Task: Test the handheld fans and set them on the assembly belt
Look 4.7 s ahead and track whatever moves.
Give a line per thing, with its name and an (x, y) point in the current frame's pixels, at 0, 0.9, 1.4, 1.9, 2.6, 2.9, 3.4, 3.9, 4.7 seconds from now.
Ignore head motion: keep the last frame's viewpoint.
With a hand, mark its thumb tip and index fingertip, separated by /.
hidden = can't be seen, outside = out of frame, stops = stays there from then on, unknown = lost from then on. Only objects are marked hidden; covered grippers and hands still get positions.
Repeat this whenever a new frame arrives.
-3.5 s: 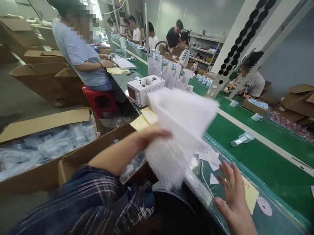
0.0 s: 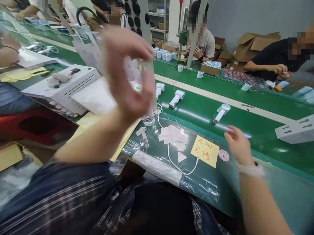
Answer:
light blue handheld fan: (177, 99) (191, 128) (181, 126) (177, 125) (172, 129) (168, 121) (191, 126) (198, 138) (196, 139)
light blue handheld fan: (222, 113) (203, 127) (193, 126) (186, 122) (181, 124) (177, 119) (216, 144) (222, 154) (220, 155)
white charging cable: (170, 153) (170, 153) (167, 161) (162, 160) (167, 163) (171, 158) (161, 127) stops
left hand: (163, 89)/(167, 67) (191, 119)/(198, 128) (175, 111)/(195, 125) (169, 124)/(184, 133) (160, 128)/(183, 136) (156, 110)/(177, 126) (190, 135)/(194, 136) (203, 158)/(199, 142) (201, 150)/(198, 140)
right hand: (221, 132)/(223, 127) (202, 137)/(198, 128) (186, 159)/(190, 160) (183, 153)/(182, 160) (189, 151)/(186, 160) (190, 151)/(190, 152) (201, 155)/(207, 148) (211, 163)/(211, 159) (214, 161)/(211, 157)

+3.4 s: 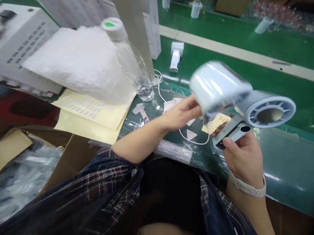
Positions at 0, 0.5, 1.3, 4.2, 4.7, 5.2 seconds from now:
light blue handheld fan: (216, 95) (220, 113) (216, 114) (211, 115) (208, 104) (197, 130)
light blue handheld fan: (250, 121) (258, 134) (250, 135) (217, 129) stops
white wiping cloth: (172, 105) (172, 105) (172, 105) hidden hidden (180, 127)
left hand: (212, 110)/(213, 111) (227, 141)/(216, 118) (222, 129)/(215, 115) (215, 106)/(210, 118) (196, 92)/(212, 113) (126, 113)/(133, 114)
right hand: (221, 135)/(227, 124) (234, 144)/(232, 137) (238, 141)/(230, 135) unknown

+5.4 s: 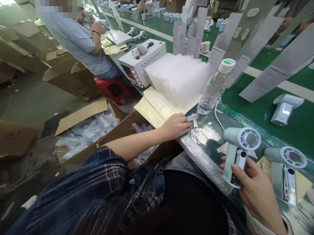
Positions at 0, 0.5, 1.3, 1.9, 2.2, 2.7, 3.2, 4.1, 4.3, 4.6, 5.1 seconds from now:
light blue handheld fan: (238, 153) (244, 163) (236, 165) (247, 169) (253, 170) (258, 178) (225, 153) hidden hidden hidden hidden
light blue handheld fan: (286, 171) (286, 171) (286, 171) (286, 171) (286, 171) (286, 171) (286, 171) (286, 171) (286, 171) (298, 175) (299, 155)
light blue handheld fan: (285, 108) (285, 108) (285, 108) (285, 108) (285, 108) (285, 108) (285, 108) (285, 108) (285, 108) outside outside
single bubble wrap bag: hidden hidden hidden hidden (201, 100) (204, 122) (198, 120) hidden hidden hidden hidden
left hand: (188, 129)/(188, 127) (191, 131)/(190, 132) (243, 142)/(240, 142) (175, 82)/(175, 81) (211, 115)/(204, 112) (220, 150)/(223, 152) (218, 133)/(225, 127) unknown
right hand: (229, 161)/(227, 155) (230, 171)/(230, 163) (225, 173)/(231, 159) (238, 175)/(233, 169) (249, 176)/(250, 168) (250, 183)/(250, 176) (224, 165)/(224, 153) outside outside (311, 163)/(303, 171) (271, 173)/(290, 166)

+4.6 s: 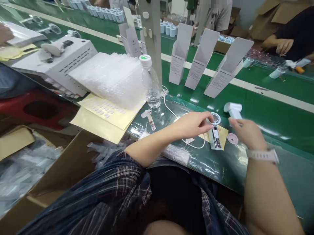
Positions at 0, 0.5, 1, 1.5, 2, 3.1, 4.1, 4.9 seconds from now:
light blue handheld fan: (215, 130) (212, 117) (192, 101) (187, 106) (186, 107) (206, 108) (214, 120) (211, 120)
light blue handheld fan: (235, 113) (218, 113) (203, 96) (203, 103) (202, 102) (236, 125) (234, 130) (227, 130)
white charging cable: (175, 116) (175, 116) (177, 137) (175, 138) (175, 140) (182, 119) stops
left hand: (211, 131)/(210, 130) (212, 117)/(213, 118) (189, 94)/(201, 101) (172, 94)/(192, 115) (169, 99)/(192, 114) (204, 108)/(207, 113) (218, 137)/(212, 129) (215, 134)/(211, 123)
right hand: (225, 120)/(225, 126) (203, 136)/(212, 126) (196, 133)/(198, 135) (202, 134)/(202, 139) (199, 138)/(198, 146) (215, 145)/(225, 131) (220, 146)/(225, 137) (221, 144)/(222, 137)

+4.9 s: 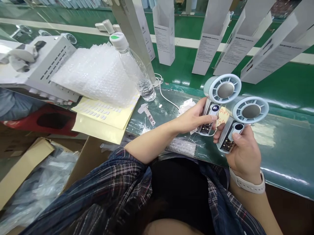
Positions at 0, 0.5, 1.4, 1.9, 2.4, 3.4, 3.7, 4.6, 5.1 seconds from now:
light blue handheld fan: (216, 103) (216, 103) (216, 102) (216, 104) (217, 109) (219, 118) (220, 120) (218, 114) (219, 115)
light blue handheld fan: (241, 121) (242, 122) (240, 123) (239, 124) (240, 123) (240, 121) (241, 124) (236, 119) (244, 107)
right hand: (230, 130)/(231, 122) (232, 131)/(231, 121) (232, 130)/(231, 123) (229, 130)/(228, 123) (235, 127)/(231, 114) (223, 125)/(233, 117) (224, 129)/(236, 119) (224, 126)/(237, 125) (226, 123)/(230, 131)

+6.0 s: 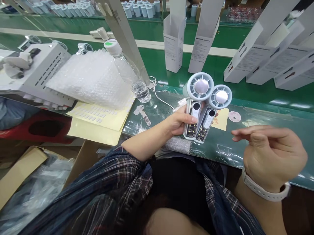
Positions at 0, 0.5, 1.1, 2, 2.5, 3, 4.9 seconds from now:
light blue handheld fan: (197, 103) (206, 114) (203, 106) (196, 103) (212, 113) (215, 113) (138, 85)
light blue handheld fan: (214, 111) (228, 119) (226, 123) (214, 126) (237, 127) (247, 125) hidden
left hand: (198, 123)/(201, 111) (201, 113)/(217, 117) (200, 100)/(208, 101) (216, 120)/(204, 102) (204, 116)/(211, 98) (211, 124)/(214, 107) (180, 88)/(169, 82)
right hand: (245, 128)/(251, 135) (245, 142)/(249, 130) (227, 124)/(218, 115) (211, 129)/(209, 121) (239, 125)/(222, 122) (256, 126)/(241, 120) unknown

